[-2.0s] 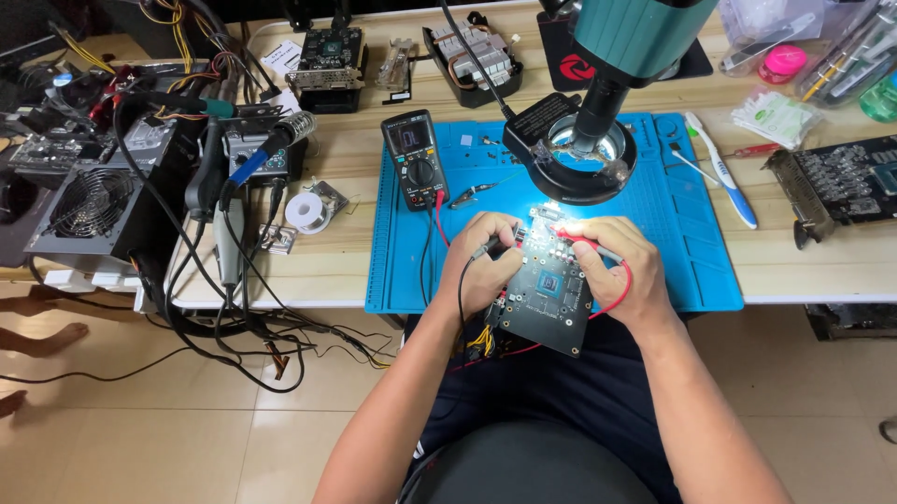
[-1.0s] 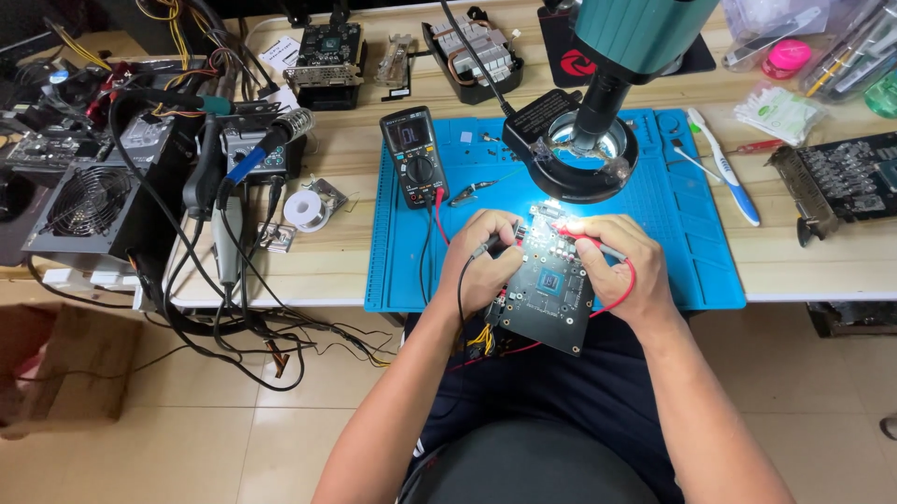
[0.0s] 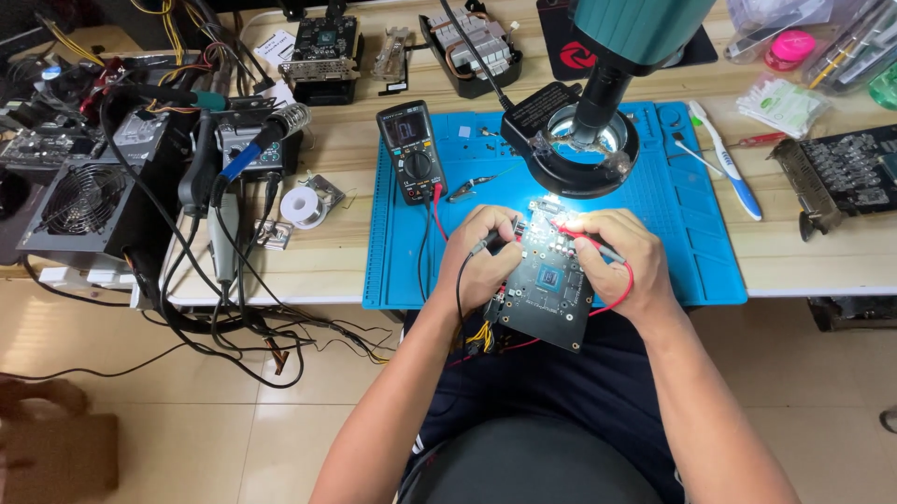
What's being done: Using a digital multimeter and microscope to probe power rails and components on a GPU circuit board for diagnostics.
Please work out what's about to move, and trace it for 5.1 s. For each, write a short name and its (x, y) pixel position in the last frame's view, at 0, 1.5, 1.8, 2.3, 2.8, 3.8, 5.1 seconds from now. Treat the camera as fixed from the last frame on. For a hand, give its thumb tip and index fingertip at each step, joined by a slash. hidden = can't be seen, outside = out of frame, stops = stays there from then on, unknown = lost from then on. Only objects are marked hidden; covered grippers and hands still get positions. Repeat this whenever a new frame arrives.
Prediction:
black multimeter probe: (485, 241) (485, 240) (485, 241) (486, 240) (487, 244) (485, 241) (506, 222)
left hand: (517, 247)/(510, 241) (517, 247)/(510, 241) (517, 246)/(510, 241) (518, 246)/(511, 241) (518, 248)/(511, 242) (506, 236)/(513, 231) (524, 222)/(535, 194)

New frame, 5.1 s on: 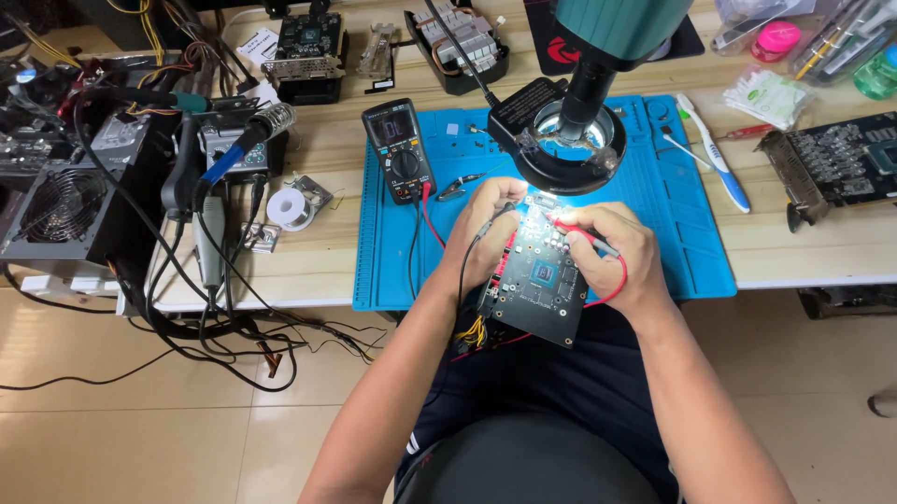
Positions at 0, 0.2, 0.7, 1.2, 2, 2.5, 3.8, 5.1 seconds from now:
red multimeter probe: (583, 234) (585, 234) (593, 192) stops
black multimeter probe: (495, 218) (497, 216) (496, 217) (447, 239) (564, 153) (561, 143) stops
left hand: (513, 218)/(523, 190) (509, 222)/(525, 196) (507, 220)/(527, 201) (475, 189)/(488, 170) (606, 130)/(572, 65) (591, 125)/(570, 83) stops
right hand: (571, 230)/(566, 222) (571, 232)/(566, 221) (571, 184)/(564, 181) (571, 180)/(560, 190) (574, 188)/(569, 194) (577, 191)/(567, 176) (570, 188)/(562, 170) (575, 189)/(565, 178)

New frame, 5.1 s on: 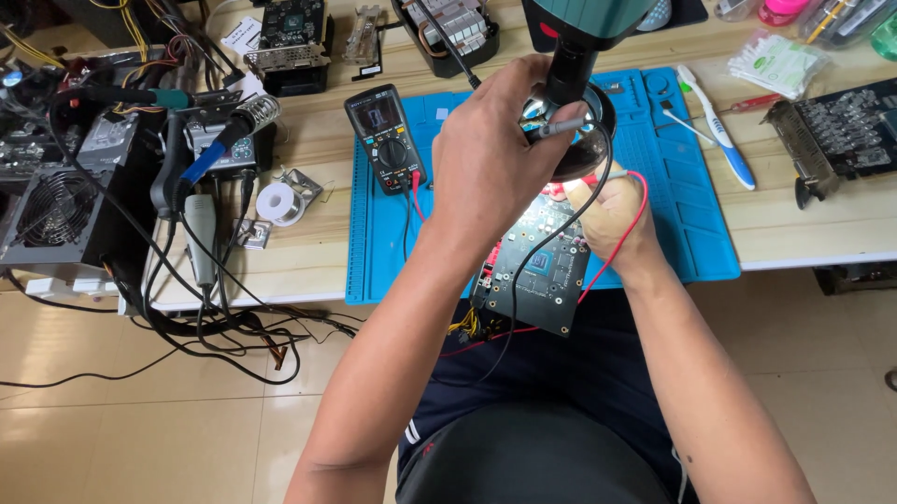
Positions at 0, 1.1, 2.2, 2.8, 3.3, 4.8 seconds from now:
red multimeter probe: (590, 178) (590, 179) (582, 182) (585, 183) (584, 183) (553, 182)
black multimeter probe: (549, 130) (544, 148) (482, 227) (483, 226) (453, 223) (484, 174)
left hand: (578, 110)/(553, 70) (576, 118)/(541, 52) (509, 218)/(496, 198) (507, 217)/(499, 201) (477, 198)/(488, 178) (512, 182)/(509, 177)
right hand: (567, 175)/(555, 163) (560, 177)/(556, 170) (554, 165)/(546, 167) (556, 169)/(547, 165) (556, 168)/(549, 162) (553, 152)/(553, 152)

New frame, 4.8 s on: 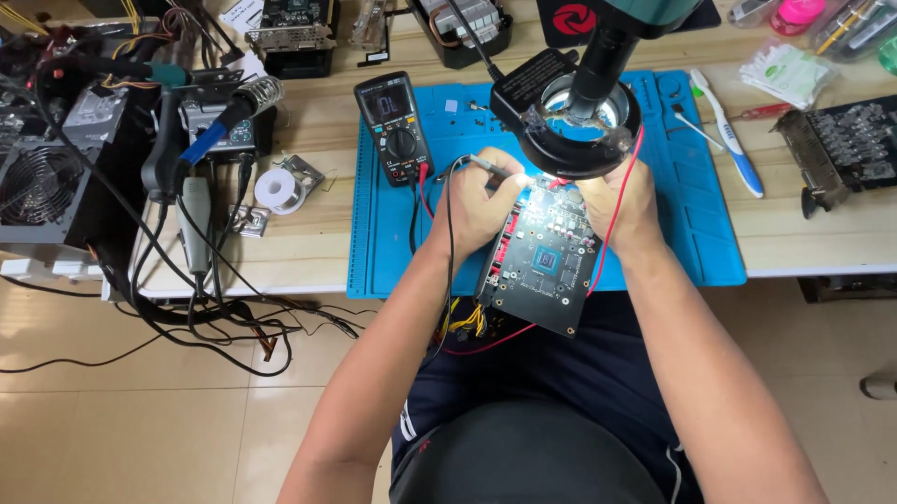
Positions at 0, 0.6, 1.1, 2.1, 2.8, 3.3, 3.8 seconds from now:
right hand: (568, 148)/(567, 149) (569, 150)/(566, 164) (573, 143)/(563, 157) (583, 150)/(579, 128) (565, 144)/(569, 148) (563, 143)/(568, 153) (560, 141)/(567, 156)

